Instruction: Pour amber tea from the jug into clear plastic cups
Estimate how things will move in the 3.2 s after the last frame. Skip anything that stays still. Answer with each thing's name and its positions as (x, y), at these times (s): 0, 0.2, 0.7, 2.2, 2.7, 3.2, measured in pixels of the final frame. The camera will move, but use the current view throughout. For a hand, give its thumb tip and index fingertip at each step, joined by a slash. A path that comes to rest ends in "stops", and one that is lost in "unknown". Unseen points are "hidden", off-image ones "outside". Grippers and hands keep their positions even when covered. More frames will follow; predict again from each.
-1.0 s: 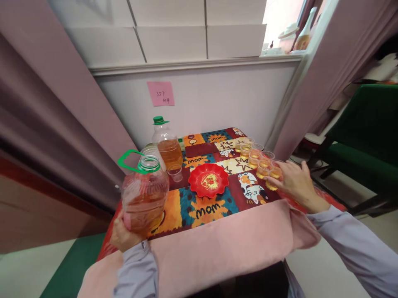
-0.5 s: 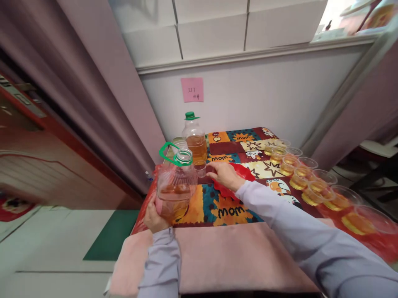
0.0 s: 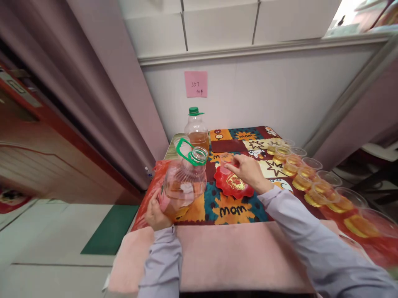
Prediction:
open plastic tea jug with green handle and pink label: (182, 186) (185, 187) (184, 186) (196, 183) (190, 182) (189, 182)
clear plastic cup: (226, 165) (234, 173) (235, 175) (239, 172) stops
right hand: (223, 165)/(231, 167) (233, 174)/(239, 174) (233, 177)/(239, 158) (214, 189)/(216, 166) (214, 183)/(217, 162) (212, 182)/(215, 166)

